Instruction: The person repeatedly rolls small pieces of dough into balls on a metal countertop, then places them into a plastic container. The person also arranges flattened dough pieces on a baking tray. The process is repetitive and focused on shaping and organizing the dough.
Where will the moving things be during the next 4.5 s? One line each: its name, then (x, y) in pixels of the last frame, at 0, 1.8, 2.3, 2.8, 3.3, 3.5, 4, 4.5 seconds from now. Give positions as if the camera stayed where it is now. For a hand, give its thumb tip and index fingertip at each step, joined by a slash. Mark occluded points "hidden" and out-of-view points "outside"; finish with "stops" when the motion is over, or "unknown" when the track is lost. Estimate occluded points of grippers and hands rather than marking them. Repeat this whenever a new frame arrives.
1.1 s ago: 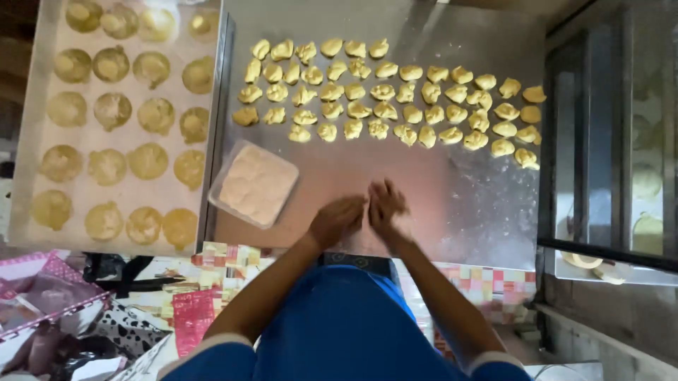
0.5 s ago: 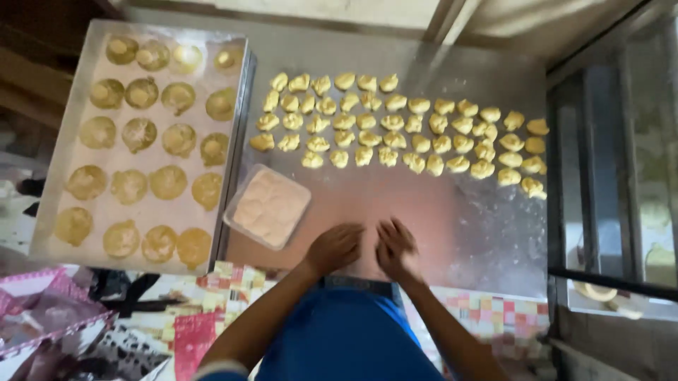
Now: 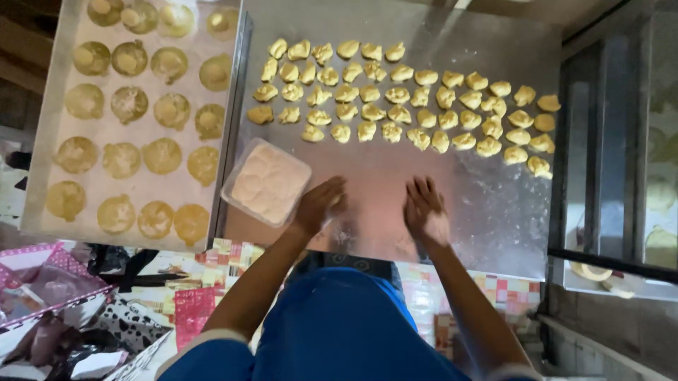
left hand: (344, 203)/(348, 193) (357, 219)/(359, 203) (346, 211)/(350, 199) (354, 220)/(359, 208) (337, 217)/(342, 203) (344, 226)/(346, 212) (325, 231)/(323, 222) (338, 230)/(338, 217)
right hand: (403, 206)/(402, 188) (377, 211)/(377, 195) (400, 207)/(398, 191) (377, 215)/(375, 196) (395, 214)/(395, 195) (399, 223)/(400, 211) (458, 266)/(459, 257) (401, 234)/(407, 223)

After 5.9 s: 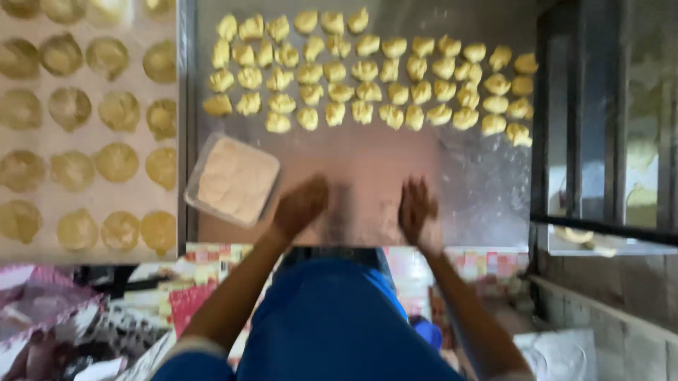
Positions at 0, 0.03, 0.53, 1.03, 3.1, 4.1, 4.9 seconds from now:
left hand: (335, 196)/(335, 186) (337, 207)/(338, 196) (352, 195)/(354, 189) (338, 207)/(338, 197) (351, 206)/(351, 198) (355, 206)/(358, 195) (327, 206)/(323, 194)
right hand: (399, 201)/(398, 180) (393, 212)/(392, 191) (388, 189)/(386, 173) (385, 209)/(384, 191) (370, 196)/(366, 178) (373, 195)/(368, 178) (454, 218)/(459, 208)

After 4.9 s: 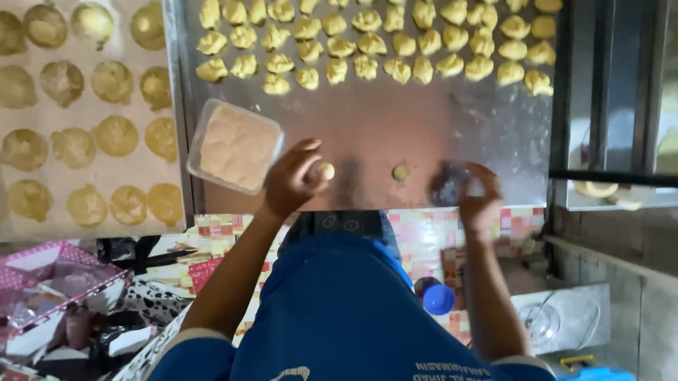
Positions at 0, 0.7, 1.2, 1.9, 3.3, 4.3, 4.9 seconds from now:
small yellow dough ball: (326, 170) (326, 178) (316, 185) (223, 139) hidden (248, 135) (248, 135)
small yellow dough ball: (400, 171) (401, 181) (409, 173) (301, 145) (268, 142) stops
small yellow dough piece: outside outside outside outside outside (339, 90) hidden
small yellow dough piece: outside outside outside outside outside (396, 97) hidden
left hand: (326, 177)/(320, 165) (329, 186)/(333, 176) (309, 184)/(312, 171) (233, 147)/(220, 134) (263, 64)/(261, 55) (330, 84)/(325, 76) (329, 189)/(330, 170)
right hand: (458, 183)/(463, 172) (399, 196)/(402, 184) (418, 177)/(415, 166) (303, 149)/(302, 133) (320, 39)/(312, 27) (407, 94)/(410, 92) (419, 167)/(419, 141)

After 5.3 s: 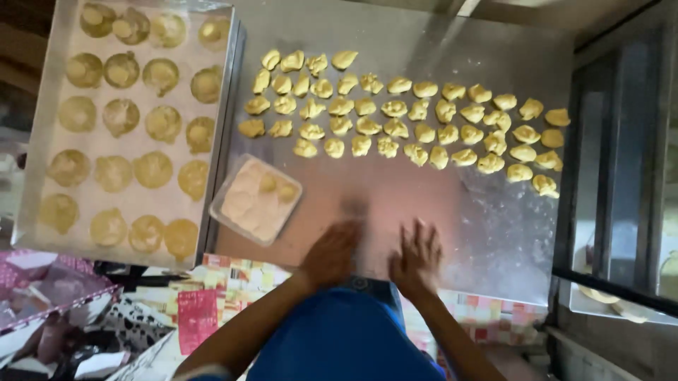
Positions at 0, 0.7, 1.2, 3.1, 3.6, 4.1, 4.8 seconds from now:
left hand: (352, 251)/(357, 229) (364, 253)/(371, 225) (339, 220)/(344, 204) (367, 234)/(375, 217) (342, 220)/(345, 206) (365, 220)/(366, 208) (367, 234)/(369, 218)
right hand: (399, 248)/(406, 223) (394, 233)/(401, 210) (412, 220)/(416, 201) (396, 219)/(395, 204) (416, 229)/(418, 211) (388, 219)/(391, 202) (382, 230)/(381, 210)

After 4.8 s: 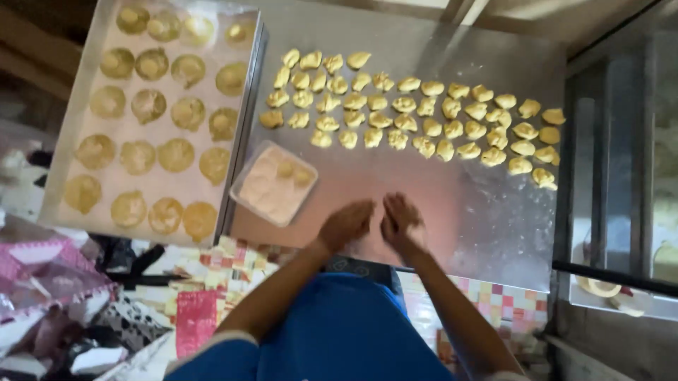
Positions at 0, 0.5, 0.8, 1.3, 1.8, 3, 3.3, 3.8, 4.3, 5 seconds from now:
left hand: (371, 220)/(373, 205) (345, 209)/(344, 200) (349, 205)/(350, 195) (375, 212)/(378, 201) (355, 207)/(354, 201) (371, 217)/(373, 209) (377, 213)/(375, 206) (353, 209)/(353, 203) (380, 218)/(378, 210) (375, 213)/(377, 202)
right hand: (385, 217)/(385, 198) (429, 224)/(420, 204) (414, 207)/(413, 191) (388, 205)/(393, 186) (413, 211)/(415, 194) (393, 215)/(389, 201) (393, 211)/(391, 197) (408, 224)/(408, 204) (391, 212)/(391, 197) (396, 207)/(395, 191)

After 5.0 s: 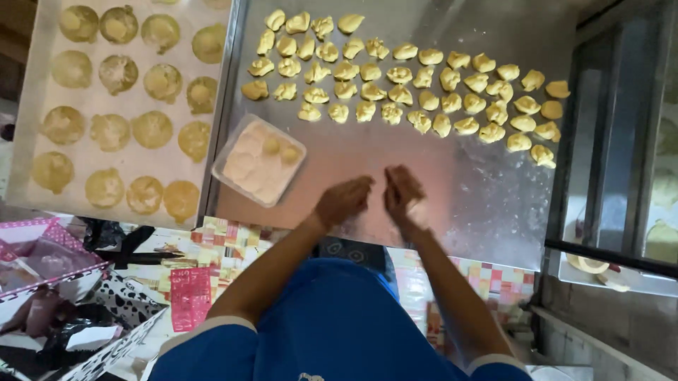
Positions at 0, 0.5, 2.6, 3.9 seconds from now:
left hand: (367, 195)/(368, 184) (349, 195)/(345, 186) (356, 205)/(360, 186) (315, 199)/(325, 188)
right hand: (388, 188)/(388, 172) (405, 207)/(399, 184) (392, 202)/(398, 181) (427, 211)/(418, 202)

